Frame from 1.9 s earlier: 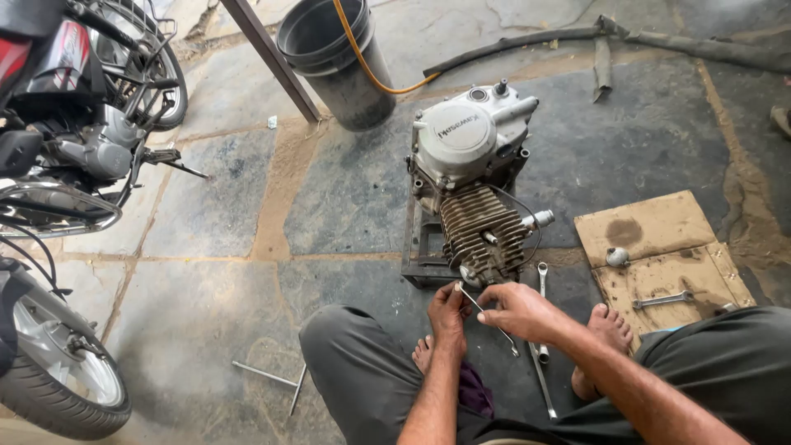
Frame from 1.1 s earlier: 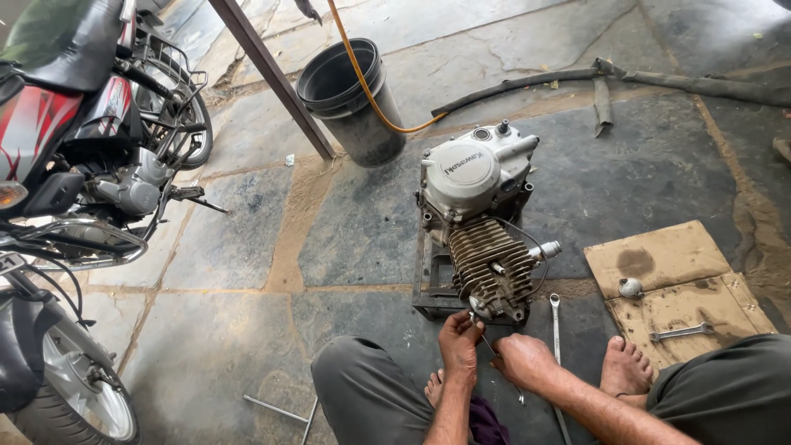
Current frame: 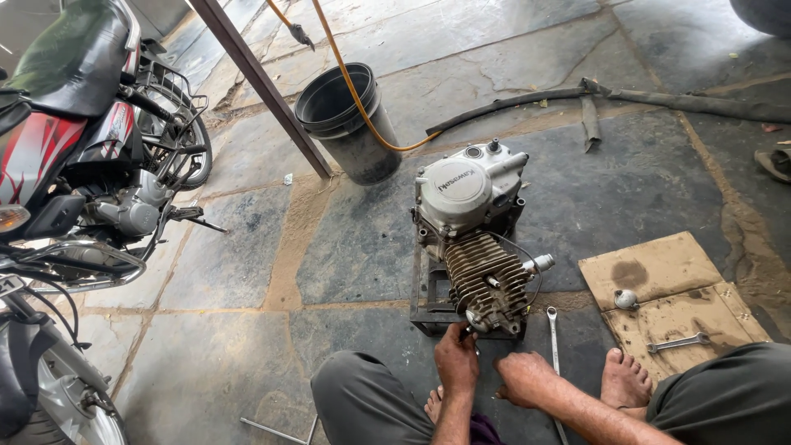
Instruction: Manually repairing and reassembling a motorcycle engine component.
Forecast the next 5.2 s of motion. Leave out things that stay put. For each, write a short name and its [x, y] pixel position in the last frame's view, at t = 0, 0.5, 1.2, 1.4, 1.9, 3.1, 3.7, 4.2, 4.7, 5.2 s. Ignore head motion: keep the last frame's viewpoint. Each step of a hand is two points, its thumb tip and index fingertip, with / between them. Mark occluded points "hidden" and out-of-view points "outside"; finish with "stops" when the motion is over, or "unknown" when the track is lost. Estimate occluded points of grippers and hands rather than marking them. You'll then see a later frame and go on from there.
slim silver offset ring spanner: [483, 363] [486, 354] [500, 367] [500, 365] [499, 363] [488, 368] [483, 367] [484, 364] [495, 377] [493, 364]
left hand: [470, 334]/[468, 324] [454, 331]/[451, 325] [462, 336]/[470, 328] [464, 332]/[470, 326] [465, 333]/[469, 331] [470, 330]/[467, 327] [466, 329]/[472, 333] [458, 336]/[469, 337] [464, 341]/[470, 335] [465, 334]/[468, 328]
right hand: [500, 395]/[508, 376] [496, 381]/[501, 351] [511, 377]/[515, 375] [514, 376]/[518, 379] [514, 373]/[508, 364] [501, 391]/[506, 369] [499, 397]/[498, 367] [497, 401]/[491, 358] [497, 380]/[483, 353] [493, 377]/[478, 347]

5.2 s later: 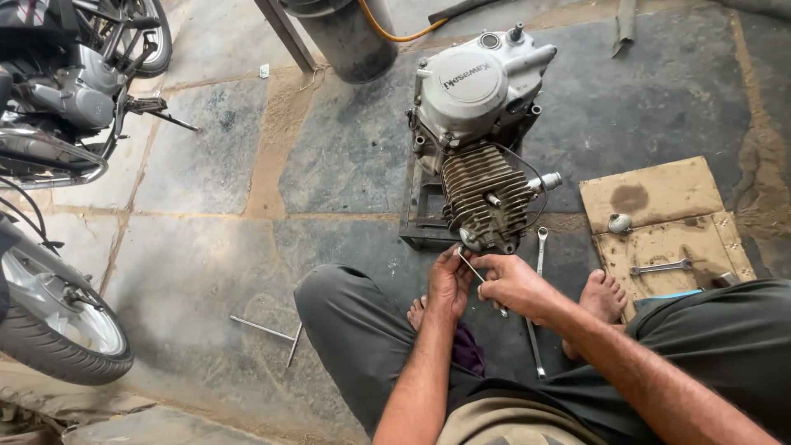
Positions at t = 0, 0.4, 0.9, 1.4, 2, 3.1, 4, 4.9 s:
right hand: [483, 294]/[469, 265] [478, 280]/[468, 258] [481, 249]/[478, 246] [489, 240]/[493, 236] [479, 283]/[491, 279] [485, 295]/[501, 291] [489, 304]/[497, 291] [476, 308]/[478, 262]

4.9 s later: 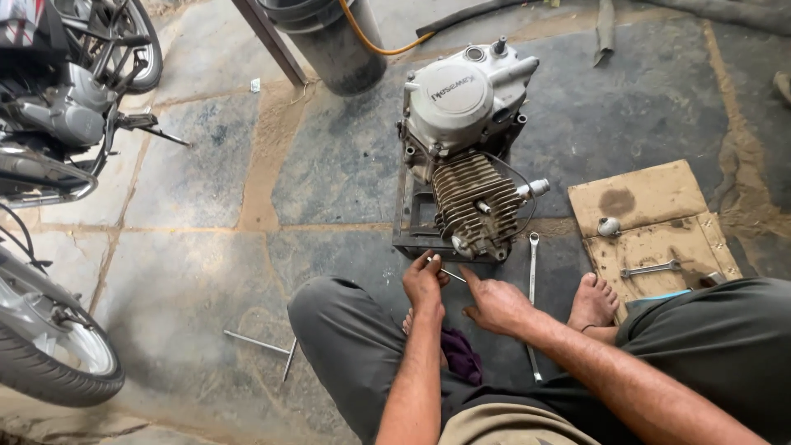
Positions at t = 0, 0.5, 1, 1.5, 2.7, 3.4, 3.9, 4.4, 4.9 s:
left hand: [438, 257]/[434, 251] [438, 251]/[443, 259] [444, 255]/[450, 249] stops
right hand: [466, 315]/[467, 269] [454, 308]/[438, 304] [448, 311]/[443, 300] [446, 314]/[437, 294] [462, 309]/[445, 294] [455, 285]/[456, 275] [443, 309]/[453, 283] [466, 322]/[466, 291] [476, 332]/[469, 278]

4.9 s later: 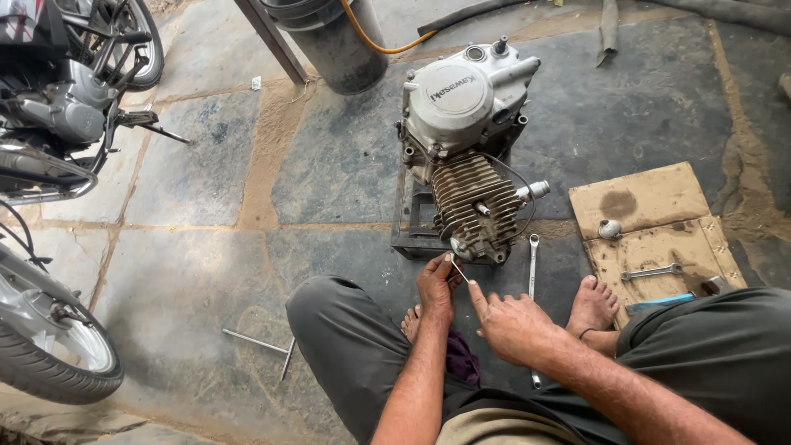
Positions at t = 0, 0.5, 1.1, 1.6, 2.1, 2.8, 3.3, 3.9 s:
slim silver offset ring spanner: [470, 283] [474, 295] [470, 301] [470, 295] [468, 292] [469, 291] [464, 286] [471, 278]
right hand: [481, 334]/[474, 280] [495, 318]/[495, 318] [483, 322]/[492, 312] [482, 326]/[487, 311] [478, 324]/[481, 298] [473, 335]/[470, 307] [453, 301]/[466, 314] [481, 265]/[462, 282]

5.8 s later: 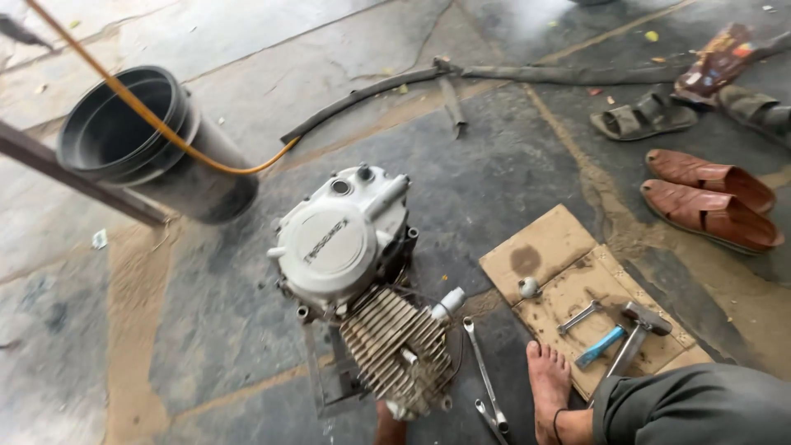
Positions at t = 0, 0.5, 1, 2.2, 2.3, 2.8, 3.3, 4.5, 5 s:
slim silver offset ring spanner: hidden hidden hidden hidden hidden outside outside [420, 442] outside
left hand: [416, 379]/[411, 370] [370, 436]/[362, 419] outside/[334, 441] [412, 429]/[393, 419] [413, 444]/[388, 441] outside outside [388, 429]/[371, 427] [393, 422]/[377, 426]

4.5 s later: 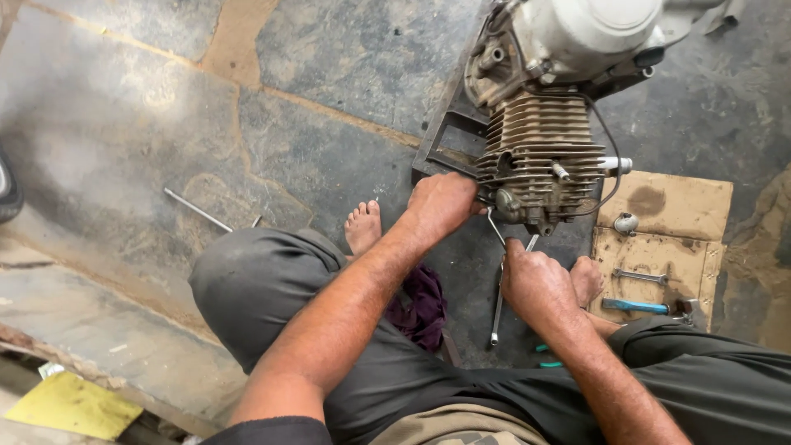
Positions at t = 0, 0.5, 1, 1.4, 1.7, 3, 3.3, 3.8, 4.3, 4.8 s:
slim silver offset ring spanner: [502, 240] [493, 253] [460, 232] [486, 257] [506, 254] [497, 260] [478, 248] [480, 255] [507, 255] [503, 260]
left hand: [482, 212]/[466, 201] [487, 211]/[464, 206] [484, 210]/[483, 204] [478, 205]/[482, 217] [481, 205]/[481, 215] [484, 210]/[475, 200] [484, 211]/[479, 200] [480, 210]/[483, 203] [481, 206]/[480, 209] [480, 206]/[478, 209]
right hand: [511, 259]/[517, 255] [490, 257]/[496, 250] [463, 267]/[482, 234] [469, 260]/[468, 258] [492, 262]/[494, 242] [494, 261]/[511, 261] [476, 266]/[491, 253] [470, 273]/[477, 277] [505, 269]/[512, 289] [500, 283]/[515, 283]

